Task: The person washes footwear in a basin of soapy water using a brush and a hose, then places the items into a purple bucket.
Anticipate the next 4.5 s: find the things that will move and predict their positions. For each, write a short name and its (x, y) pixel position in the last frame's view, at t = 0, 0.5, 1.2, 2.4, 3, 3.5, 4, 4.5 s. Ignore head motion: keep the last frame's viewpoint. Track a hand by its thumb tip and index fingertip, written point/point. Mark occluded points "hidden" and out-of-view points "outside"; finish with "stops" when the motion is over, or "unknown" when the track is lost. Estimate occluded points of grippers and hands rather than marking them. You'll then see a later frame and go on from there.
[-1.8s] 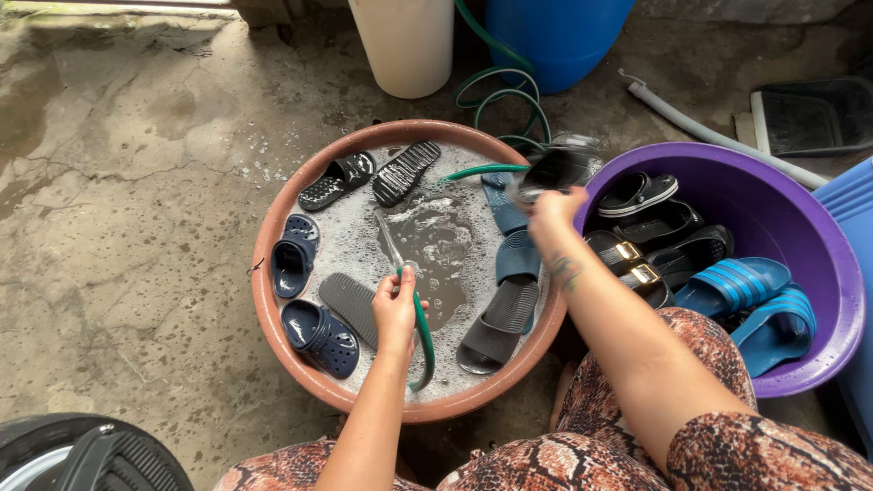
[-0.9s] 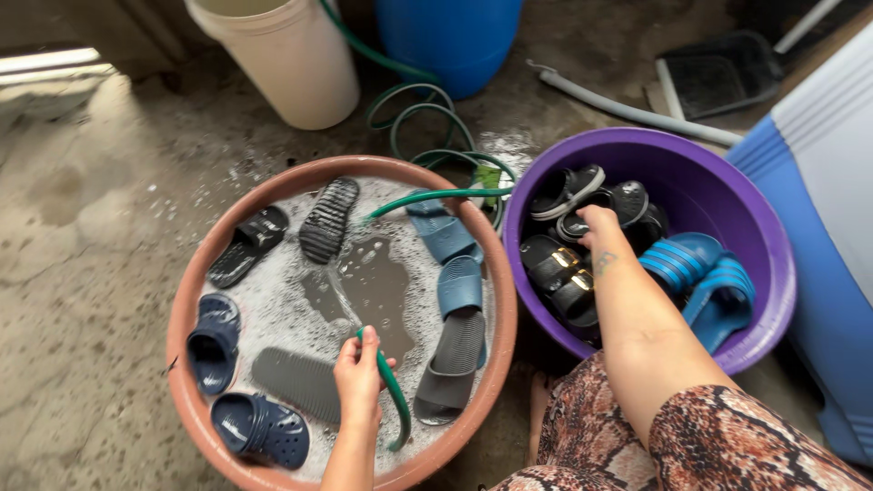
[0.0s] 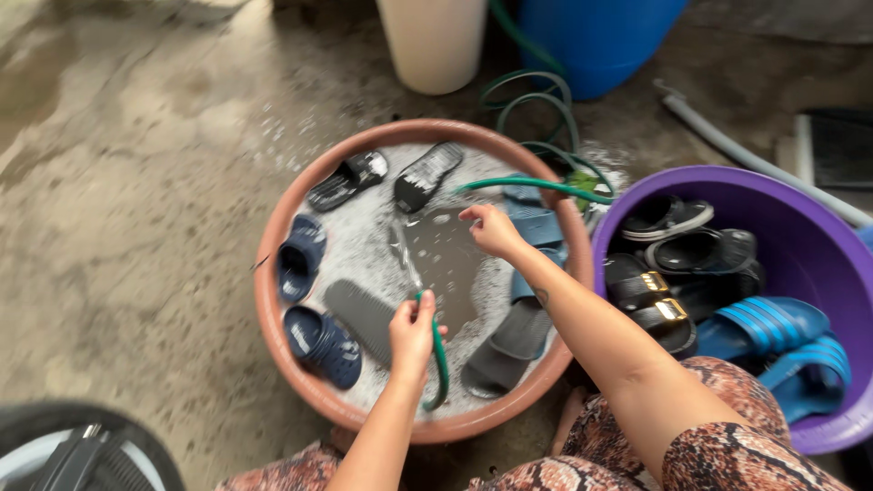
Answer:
green garden hose: (439, 352) (425, 354) (397, 309) (423, 310) (416, 260) (410, 243) (426, 244) (444, 236)
navy Crocs clog: (322, 345) (322, 345) (371, 248) (397, 223) (404, 180) (414, 185) (433, 187) (438, 184)
left hand: (428, 293)/(433, 309) (397, 297)/(410, 314) (400, 294)/(416, 310) (429, 295)/(440, 309) (423, 248)/(420, 263) (419, 235)/(406, 232) (436, 242)/(431, 244) (457, 228)/(454, 240)
right hand: (475, 229)/(465, 218) (382, 329)/(348, 303) (400, 270)/(382, 264) (431, 231)/(419, 232) (431, 179)/(416, 177) (442, 184)/(429, 193) (438, 228)/(443, 200) (446, 216)/(463, 186)

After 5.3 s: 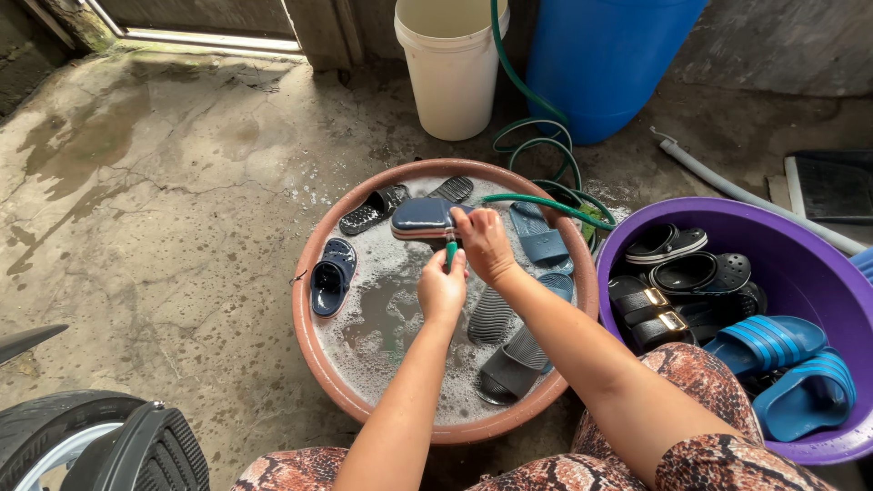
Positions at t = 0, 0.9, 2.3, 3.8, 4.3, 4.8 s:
green garden hose: (450, 258) (450, 269) (451, 310) (445, 317) (452, 294) (459, 312)
navy Crocs clog: (430, 220) (453, 209) (538, 196) (722, 306) stops
terracotta-colored plastic basin: (445, 300) (445, 300) (445, 300) (426, 294) (431, 289) (435, 293)
left hand: (462, 250)/(460, 256) (462, 261)/(458, 272) (460, 264)/(457, 267) (454, 276)/(451, 280) (463, 291)/(460, 293) (470, 309)/(466, 309)
right hand: (464, 238)/(459, 210) (458, 237)/(470, 210) (529, 224)/(558, 200) (562, 298)/(587, 299) (584, 316)/(571, 330) (578, 322)/(568, 341)

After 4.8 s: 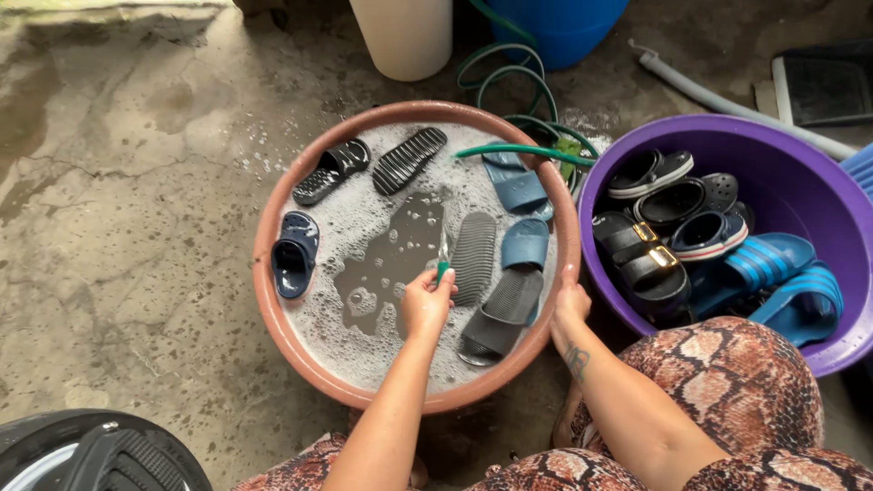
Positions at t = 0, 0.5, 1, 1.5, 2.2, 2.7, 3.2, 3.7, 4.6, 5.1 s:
green garden hose: (442, 276) (442, 287) (417, 286) (400, 318) (335, 333) (350, 327) (382, 299) (392, 273) (404, 313) (402, 314)
navy Crocs clog: (295, 254) (295, 254) (295, 254) (295, 254) (281, 235) (294, 247) (311, 200) (349, 211) (363, 209) (363, 206)
terracotta-colored plastic basin: (417, 255) (414, 248) (408, 251) (401, 268) stops
left hand: (453, 271)/(449, 271) (453, 282)/(450, 282) (425, 278)/(427, 284) (373, 256)/(384, 263) (289, 269)/(307, 274) (312, 258)/(329, 266) (358, 225)/(370, 232) (387, 223)/(394, 228) (391, 246)/(402, 256) (389, 242)/(399, 247)
right hand: (568, 267)/(560, 286) (553, 283)/(541, 302) (521, 287)/(547, 301) (371, 216)/(383, 204) (296, 247)/(338, 218) (317, 260)/(321, 261) (359, 177)/(349, 198) (392, 210)/(393, 180) (422, 194)/(409, 171) (392, 230)/(400, 193)

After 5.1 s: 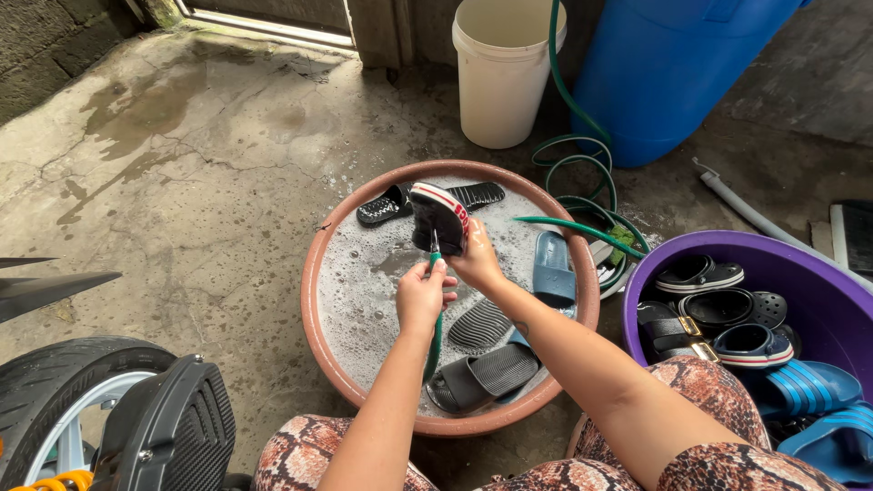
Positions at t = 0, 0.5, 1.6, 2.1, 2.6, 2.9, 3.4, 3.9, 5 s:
green garden hose: (436, 327) (439, 323) (454, 320) (462, 303) (454, 324) (454, 329) (452, 322) (447, 326) (446, 333)
navy Crocs clog: (439, 218) (441, 207) (455, 220) (466, 216) (492, 190) (505, 203) (648, 216) (835, 303) (801, 321)
left hand: (442, 261)/(447, 268) (442, 265)/(448, 270) (459, 256)/(465, 266) (473, 262)/(478, 266) (461, 274)/(465, 279) (460, 275)/(462, 279) (456, 273)/(457, 279) (451, 274)/(452, 281) (449, 282)/(452, 287)
right hand: (442, 255)/(458, 225) (444, 239)/(453, 207) (473, 251)/(469, 224) (470, 259)/(481, 220) (498, 222)/(525, 192) (498, 240)/(516, 214) (636, 225)/(627, 225) (810, 293)/(803, 289) (646, 211)/(635, 218)

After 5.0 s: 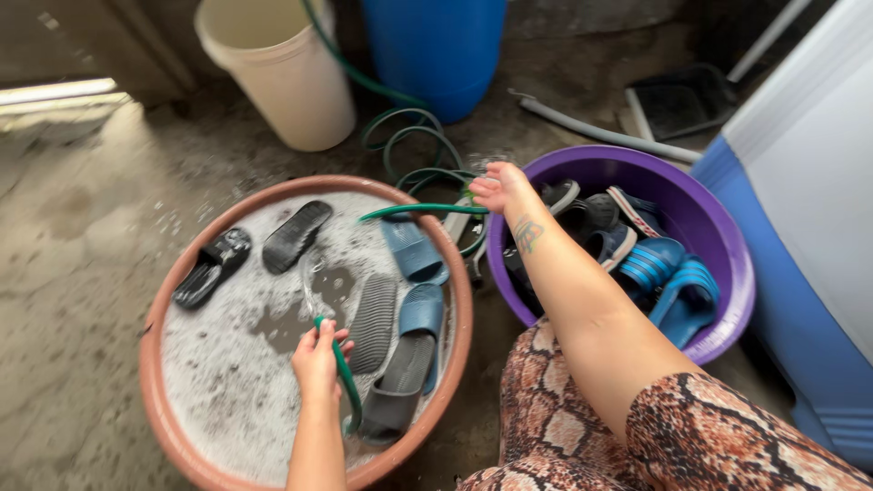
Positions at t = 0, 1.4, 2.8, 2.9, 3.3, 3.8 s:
green garden hose: (345, 375) (342, 384) (316, 391) (317, 390) (338, 384) (342, 380)
dark gray slide sandal: (372, 323) (287, 312) (290, 290) (297, 295) (280, 284) (284, 313)
left hand: (325, 322)/(332, 323) (324, 331)/(338, 336) (292, 331)/(311, 335) (295, 329)/(314, 335) (323, 323)/(339, 331) (327, 324)/(341, 330)
right hand: (488, 165)/(485, 172) (300, 301)/(268, 290) (304, 283)/(277, 278) (311, 285)/(286, 284) (317, 304)/(311, 297) (331, 298)/(323, 293)

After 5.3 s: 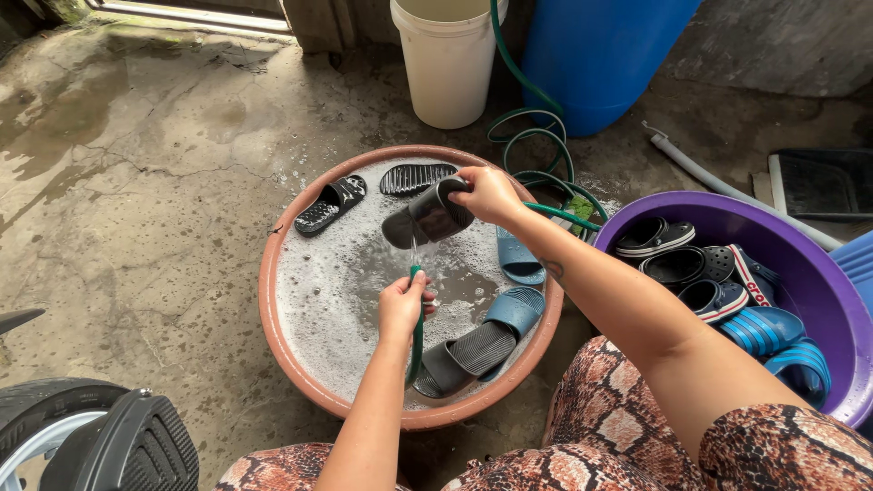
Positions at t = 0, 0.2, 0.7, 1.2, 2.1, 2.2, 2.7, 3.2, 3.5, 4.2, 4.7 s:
green garden hose: (419, 330) (420, 330) (435, 328) (423, 325) (413, 332) (408, 329) (403, 341) (397, 342) (400, 331) (400, 346) (405, 345)
dark gray slide sandal: (428, 214) (428, 213) (401, 231) (448, 200) (651, 218) (701, 229) (786, 309) (763, 289) (757, 283) stops
dark gray slide sandal: (464, 359) (464, 359) (464, 359) (464, 359) (464, 359) (464, 359) (464, 359) (464, 359) (464, 359) (464, 359) (437, 315)
left hand: (421, 272)/(431, 283) (425, 271)/(434, 281) (440, 272)/(448, 281) (423, 270)/(432, 277) (418, 276)/(423, 283) (412, 278)/(417, 286) (406, 282)/(411, 291) (401, 285)/(408, 293) (402, 279)/(408, 287) (397, 291)/(407, 299) (403, 290)/(413, 299)
right hand: (451, 197)/(451, 186) (457, 190)/(456, 188) (446, 222)/(446, 220) (464, 186)/(453, 171) (702, 236)/(696, 236) (751, 262)/(740, 260) (819, 352)/(804, 344) (744, 307)/(720, 314) (639, 218)/(624, 219) (444, 368)/(409, 337) (417, 305)/(419, 279)

